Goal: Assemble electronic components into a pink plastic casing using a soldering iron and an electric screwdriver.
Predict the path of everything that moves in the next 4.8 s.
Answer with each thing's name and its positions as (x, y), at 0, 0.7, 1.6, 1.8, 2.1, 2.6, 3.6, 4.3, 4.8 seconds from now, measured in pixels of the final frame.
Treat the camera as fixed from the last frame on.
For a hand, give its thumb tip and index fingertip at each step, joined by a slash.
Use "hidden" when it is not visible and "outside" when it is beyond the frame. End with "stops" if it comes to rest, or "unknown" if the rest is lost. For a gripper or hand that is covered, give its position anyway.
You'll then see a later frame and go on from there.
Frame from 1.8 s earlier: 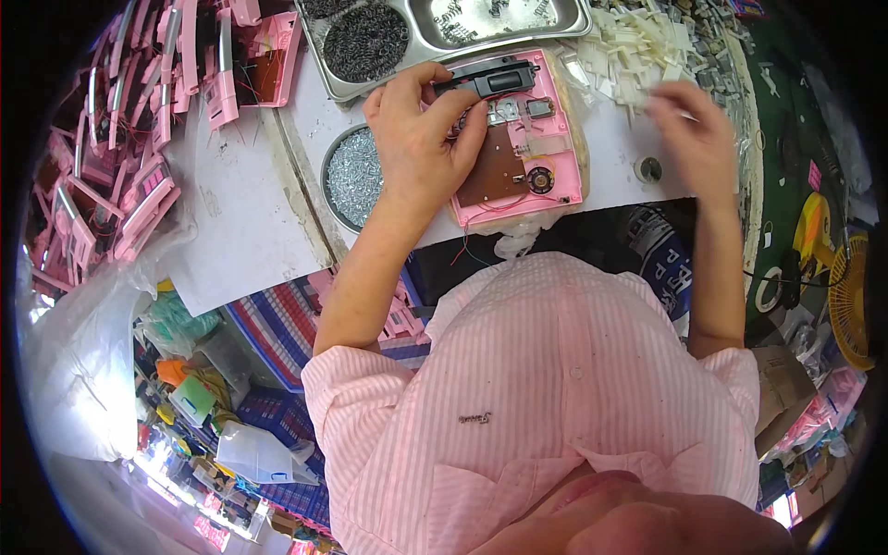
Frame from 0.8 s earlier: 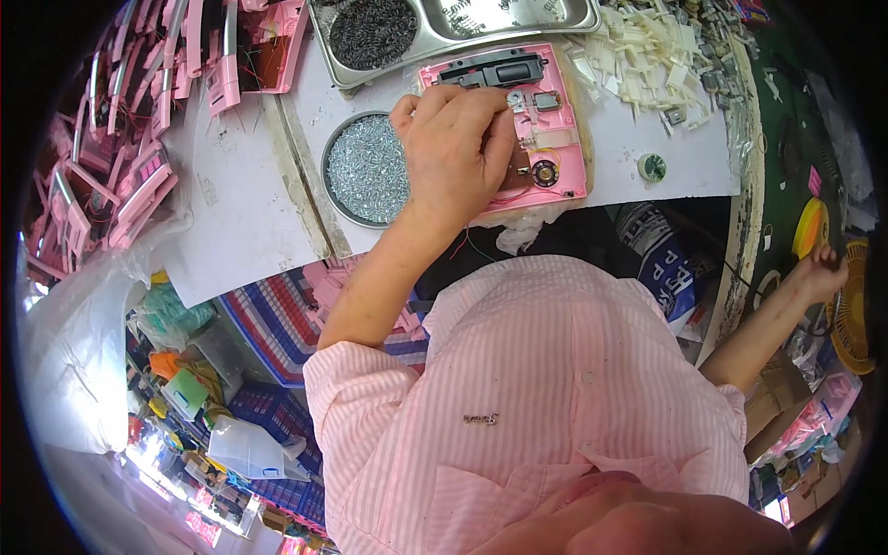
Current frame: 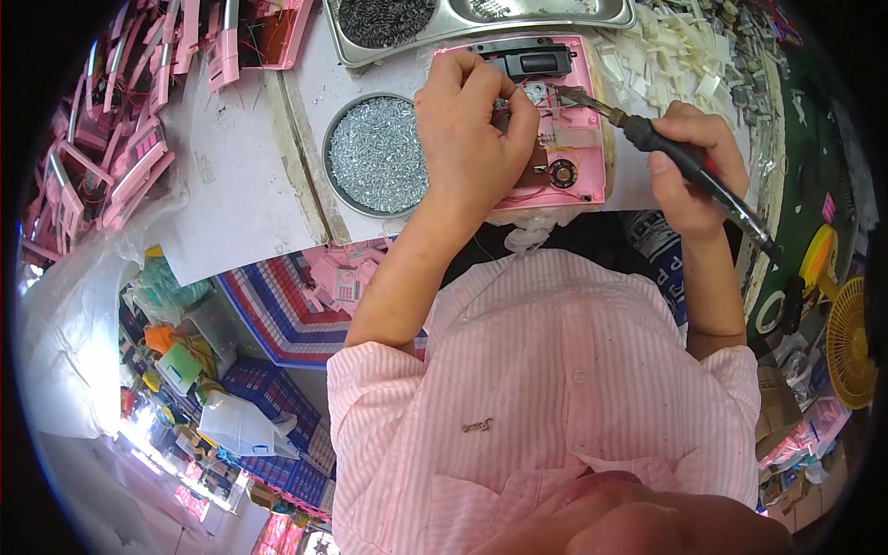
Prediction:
black soldering iron: (672, 155) (661, 154) (834, 239) (843, 309) (848, 273) (815, 176) (815, 176) hidden hidden
left hand: (519, 98)/(509, 97) (520, 96)/(508, 94) (503, 90)/(494, 89) (497, 87)/(489, 92) (496, 86)/(489, 90) (504, 86)/(499, 75) (501, 178)/(540, 116) (508, 189)/(551, 133) (512, 176)/(551, 120)
right hand: (648, 157)/(656, 124) (621, 145)/(631, 117) (840, 242)/(844, 233) (854, 286)/(856, 284) (853, 247)/(853, 246) (819, 210)/(822, 190) (734, 23)/(732, 25) unknown

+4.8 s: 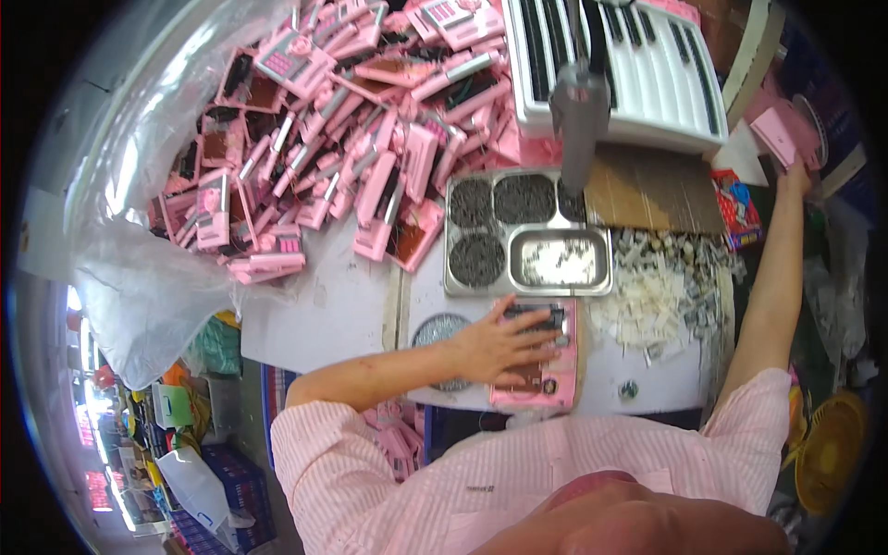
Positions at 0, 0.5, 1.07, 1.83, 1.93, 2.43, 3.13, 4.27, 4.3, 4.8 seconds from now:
pink plastic back cover: (784, 137) (659, 292) (551, 346) (533, 351) stops
gray electric screwdriver: (579, 118) hidden hidden hidden hidden hidden (624, 353) (666, 413) (671, 414) (698, 361)
left hand: (523, 384)/(554, 351) (528, 387)/(560, 346) (529, 361)/(511, 309) (501, 380)/(494, 351) (485, 370)/(479, 347) (455, 339)/(448, 341) (514, 374)/(509, 371) (560, 398)/(554, 395) (561, 399)/(556, 395) (492, 347)/(488, 338)
right hand: (797, 146)/(798, 148) (691, 332)/(692, 316) (580, 377)/(597, 342) (564, 370)/(558, 337) (580, 348)/(575, 318) unknown

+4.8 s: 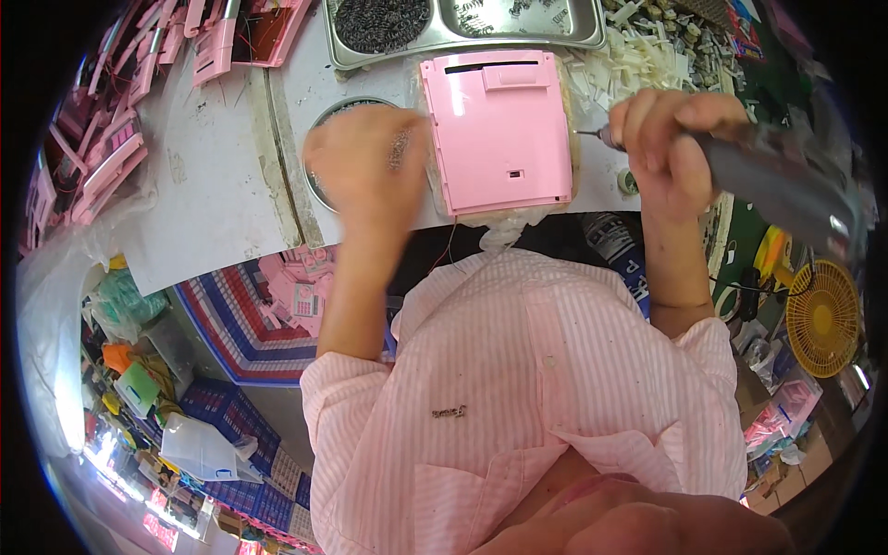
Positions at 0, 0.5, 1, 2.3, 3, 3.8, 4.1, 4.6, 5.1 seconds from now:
gray electric screwdriver: (756, 173) (748, 134) (755, 181) (720, 24) (605, 25) outside outside (528, 39) (528, 37)
left hand: (430, 134)/(421, 121) (352, 143)/(336, 153) (534, 179)/(527, 170) (478, 132)/(471, 122) (459, 129)/(441, 129) (382, 136)/(374, 134) (380, 131)/(367, 131) (440, 152)/(432, 140) (402, 148)/(393, 142)
right hand: (673, 146)/(688, 115) (641, 125)/(649, 85) (709, 221)/(676, 129) (618, 5)/outside (488, 71)/(435, 7) (387, 28)/(400, 21) (395, 17)/outside (403, 119)/(364, 59) (389, 114)/(399, 79)

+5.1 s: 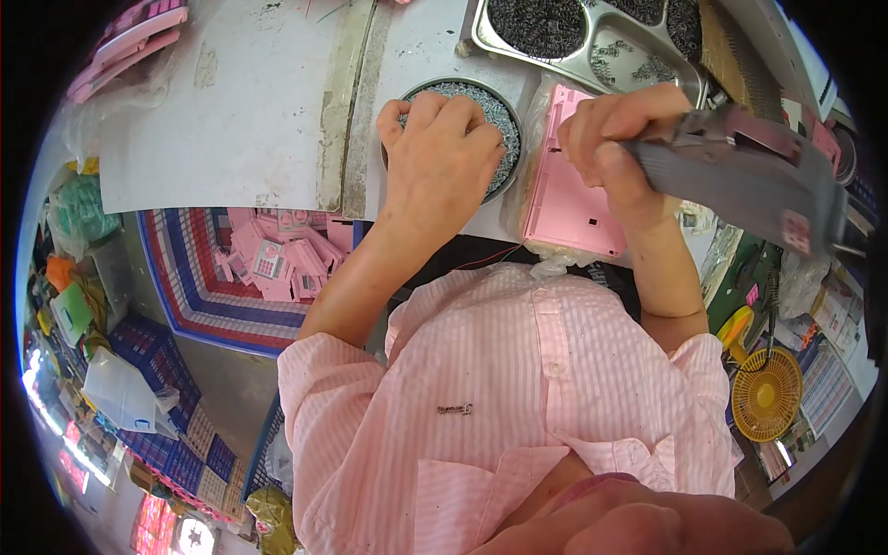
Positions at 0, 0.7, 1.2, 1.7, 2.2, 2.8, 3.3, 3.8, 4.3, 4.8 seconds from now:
pink plastic back cover: (574, 178) (574, 178) (574, 178) (574, 178) (407, 207) hidden hidden hidden hidden hidden
gray electric screwdriver: (728, 173) (754, 228) (744, 267) (666, 304) (783, 326) (780, 222) (782, 174) hidden hidden hidden
pink casing with circuit board and loose wires: hidden hidden hidden hidden hidden hidden hidden hidden (640, 176) (571, 163)
left hand: (496, 150)/(493, 141) (540, 189)/(540, 176) (542, 216)/(557, 176) (519, 154)/(550, 120) (343, 195)/(270, 190) (260, 31)/(234, 11) unknown
right hand: (584, 143)/(609, 119) (693, 259)/(689, 186) (652, 296)/(663, 236) (546, 276)/(564, 269) (791, 431)/(820, 399) (770, 293)/(778, 192) (747, 210)/(787, 142) (716, 239)/(742, 198) (708, 221)/(686, 175) (621, 164)/(641, 176)

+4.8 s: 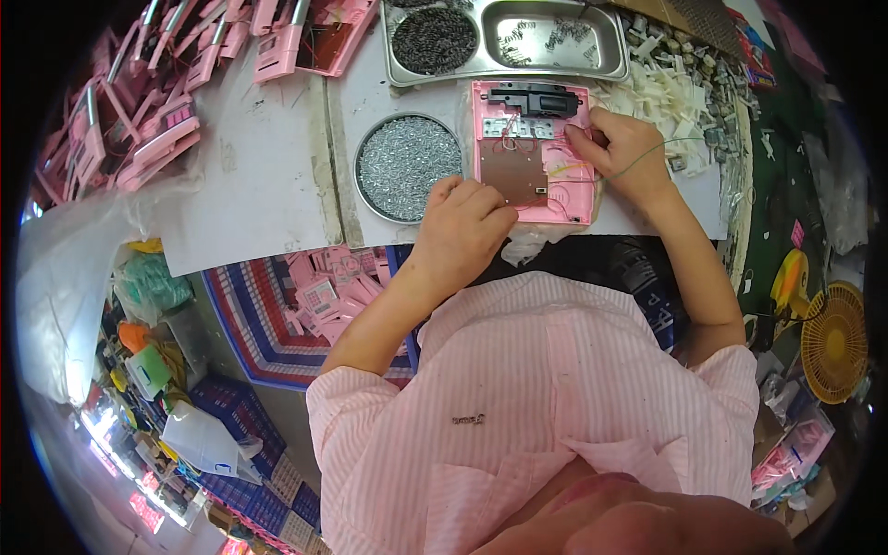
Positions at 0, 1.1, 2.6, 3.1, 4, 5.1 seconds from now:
pink casing with circuit board and loose wires: (531, 151) (529, 151) (549, 135) stops
left hand: (509, 227)/(513, 217) (524, 245)/(540, 227) (487, 234)/(490, 221) (485, 236)/(491, 221) (486, 231)/(490, 217) (579, 56)/(565, 50)
right hand: (570, 132)/(598, 136) (560, 240)/(551, 209) unknown

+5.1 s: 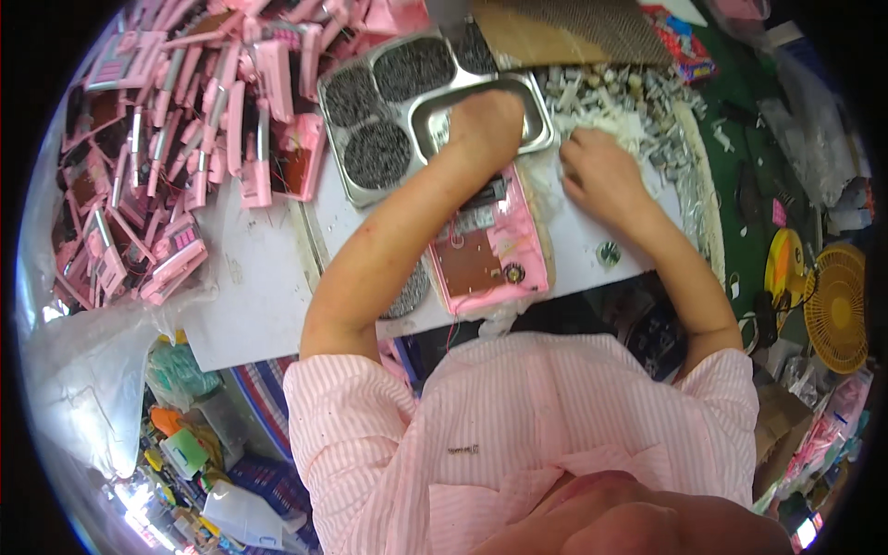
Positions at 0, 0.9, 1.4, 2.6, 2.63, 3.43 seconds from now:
white plastic latch: hidden (516, 246) (530, 271) (559, 188) (558, 196) (588, 209)
small metal spring: hidden (489, 262) (503, 270) hidden hidden (553, 200)
left hand: (515, 123)/(502, 120) (484, 269)/(498, 256) (496, 265)/(508, 252) (517, 255)/(511, 250) (517, 254)/(512, 248) (516, 237)/(518, 218)
right hand: (570, 175)/(571, 158) (499, 248)/(502, 234) (551, 285)/(535, 258) (570, 193)/(563, 164) (570, 202)/(563, 174) (600, 220)/(590, 198)

